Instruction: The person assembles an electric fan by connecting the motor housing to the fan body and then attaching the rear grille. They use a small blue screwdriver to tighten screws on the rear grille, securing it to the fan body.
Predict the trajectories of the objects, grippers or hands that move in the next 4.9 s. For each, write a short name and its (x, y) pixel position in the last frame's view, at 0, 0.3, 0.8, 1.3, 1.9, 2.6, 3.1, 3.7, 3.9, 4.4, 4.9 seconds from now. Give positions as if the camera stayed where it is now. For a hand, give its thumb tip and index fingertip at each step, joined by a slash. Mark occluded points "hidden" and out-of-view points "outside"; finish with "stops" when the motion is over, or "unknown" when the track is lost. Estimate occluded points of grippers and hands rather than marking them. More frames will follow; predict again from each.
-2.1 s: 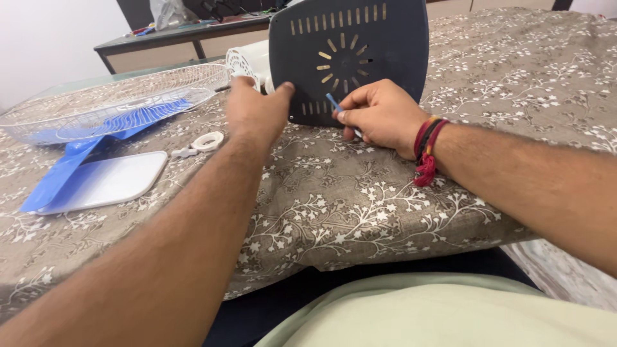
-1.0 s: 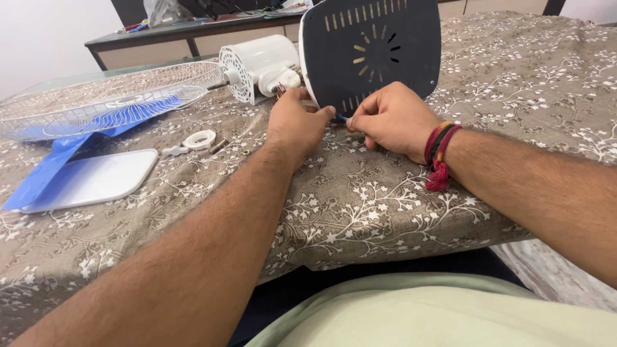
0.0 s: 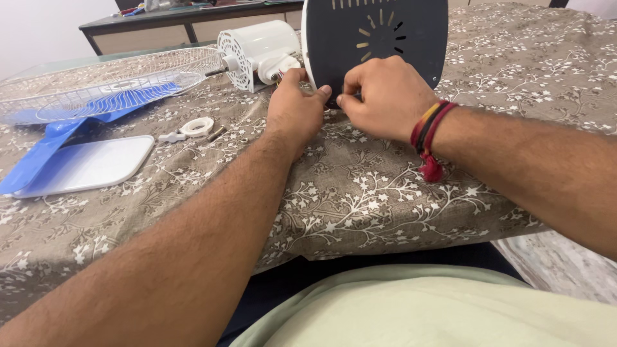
small blue screwdriver: (341, 105) (338, 104) (337, 105) (342, 97) (348, 87) (345, 100) (354, 95) (351, 92) (352, 90) (354, 88) (354, 80)
left hand: (327, 90)/(312, 79) (327, 90)/(310, 77) (327, 90)/(312, 80) (324, 88)/(310, 75) (324, 88)/(314, 78) (323, 88)/(312, 79) (326, 89)/(316, 79) (333, 108)/(338, 91) stops
right hand: (344, 98)/(351, 103) (345, 102)/(347, 116) (341, 102)/(350, 117) (352, 89)/(344, 97) (357, 80)/(354, 85) (351, 95)/(357, 95) (343, 93)/(351, 92) (338, 91)/(348, 84) (339, 93)/(348, 87) (345, 97)/(350, 92) (340, 94)/(351, 98)

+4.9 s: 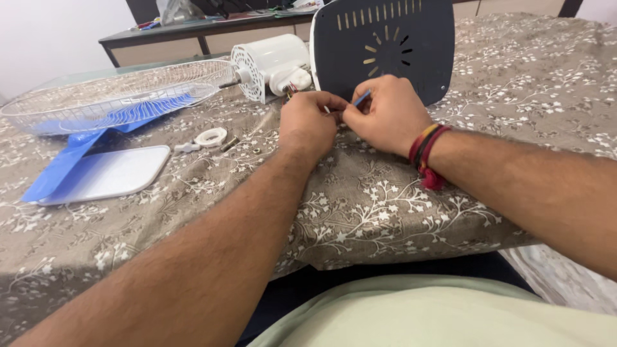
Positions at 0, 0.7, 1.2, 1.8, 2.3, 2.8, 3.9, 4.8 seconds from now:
small blue screwdriver: (360, 99) hidden hidden hidden hidden (365, 95) (366, 128) (347, 128)
left hand: (342, 121)/(344, 110) (328, 98)/(322, 93) (329, 97)/(319, 90) (333, 103)/(328, 93) (336, 104)/(326, 87) (333, 103)/(319, 89) (335, 109)/(322, 98) (335, 108)/(323, 99)
right hand: (347, 113)/(356, 116) (354, 124)/(359, 127) (352, 120)/(353, 142) (352, 122)/(349, 127) (361, 130)/(348, 128) (359, 97)/(358, 107) (368, 124)/(368, 135) (353, 125)/(353, 134)

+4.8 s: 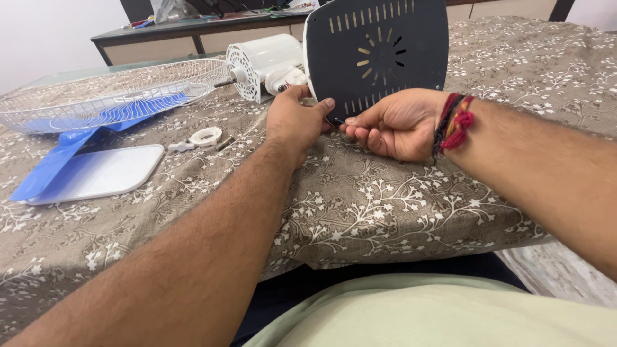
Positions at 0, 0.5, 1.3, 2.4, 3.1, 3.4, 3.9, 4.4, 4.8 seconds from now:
small blue screwdriver: (344, 123) (338, 120) hidden (350, 128) (341, 125) (340, 124) (340, 125) (338, 124) (358, 117)
right hand: (350, 121)/(350, 129) (344, 116)/(346, 125) (358, 122)/(356, 132) (350, 117)/(345, 127) (350, 124)/(353, 131) (348, 125)/(353, 129) (344, 122)/(343, 133) (347, 125)/(350, 140) (363, 119)/(356, 128)

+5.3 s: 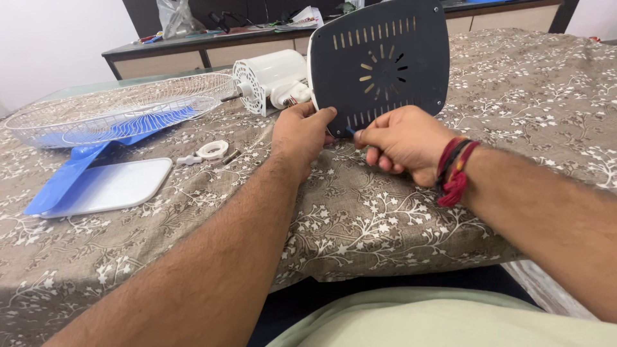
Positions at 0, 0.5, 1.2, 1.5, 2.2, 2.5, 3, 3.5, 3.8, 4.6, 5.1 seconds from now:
small blue screwdriver: (353, 135) (347, 140) (348, 146) (346, 151) (359, 152) (354, 151) (363, 138) (356, 139) (351, 136) (364, 120) (363, 144)
left hand: (332, 111)/(330, 112) (333, 112)/(331, 111) (336, 111)/(327, 114) (343, 109)/(323, 123) (344, 109)/(328, 119) (344, 107)/(338, 113) (337, 98)/(330, 107) (338, 101)/(332, 107) (335, 99)/(334, 107) (331, 100)/(329, 106) (328, 98)/(325, 99)
right hand: (359, 137)/(358, 147) (352, 146)/(352, 157) (351, 150)/(355, 159) (350, 148)/(352, 156) (359, 150)/(362, 160) (358, 146)/(359, 157) (363, 140)/(365, 152) (362, 144)/(365, 156) (359, 143)/(358, 154) (370, 129)/(367, 134) (360, 146)/(365, 155)

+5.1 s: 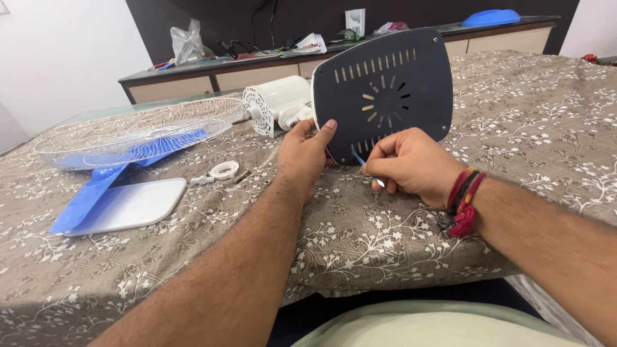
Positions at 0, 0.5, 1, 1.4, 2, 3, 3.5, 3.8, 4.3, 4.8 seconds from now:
white fan body with dark base: (369, 100) (354, 106) (357, 102) (359, 102) (361, 102) (364, 102) (364, 102) (364, 96) (368, 99) (363, 94)
small blue screwdriver: (365, 167) (347, 160) (343, 169) (344, 169) (342, 167) (340, 157) (350, 154) (370, 129) (369, 130) (346, 136)
left hand: (332, 123)/(329, 124) (309, 122)/(307, 118) (320, 130)/(308, 125) (324, 137)/(310, 123) (327, 135)/(312, 122) (323, 125)/(320, 121) (319, 121)/(310, 109) (320, 128)/(317, 116) (333, 163)/(339, 128) (331, 151)/(330, 110)
right hand: (363, 168)/(368, 177) (350, 157)/(353, 163) (344, 170)/(347, 178) (344, 170)/(351, 177) (350, 174)/(354, 182) (350, 163)/(350, 165) (342, 158)/(343, 156) (356, 137)/(357, 135) (355, 130)/(347, 136) (355, 136)/(352, 134)

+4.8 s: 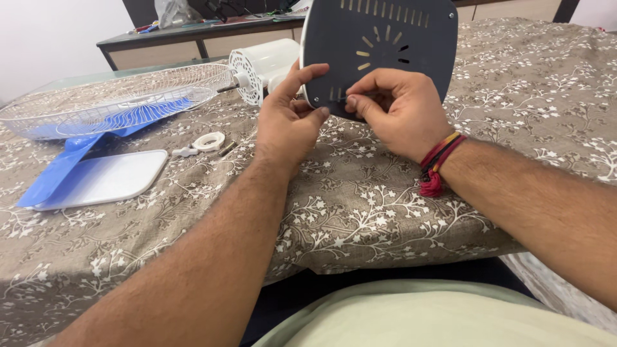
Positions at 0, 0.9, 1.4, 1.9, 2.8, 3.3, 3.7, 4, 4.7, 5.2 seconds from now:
white fan body with dark base: (364, 51) (366, 47) (367, 51) (366, 53) (364, 56) (349, 56) (365, 60) (364, 60) (343, 52) (365, 57)
small blue screwdriver: (344, 99) (328, 97) (343, 91) (332, 100) (330, 105) (341, 77) (325, 110) (325, 107) (326, 93) (344, 107)
left hand: (328, 117)/(327, 70) (323, 103)/(321, 82) (319, 98)/(314, 86) (321, 98)/(308, 81) (303, 80)/(307, 72) stops
right hand: (355, 99)/(351, 98) (339, 101)/(335, 94) (355, 96)/(356, 101) (344, 108)/(348, 114) (343, 108)/(343, 111) (346, 78)/(347, 86) (332, 113)/(337, 117) (334, 113)/(339, 115) (345, 85)/(334, 85) (347, 112)/(343, 112)

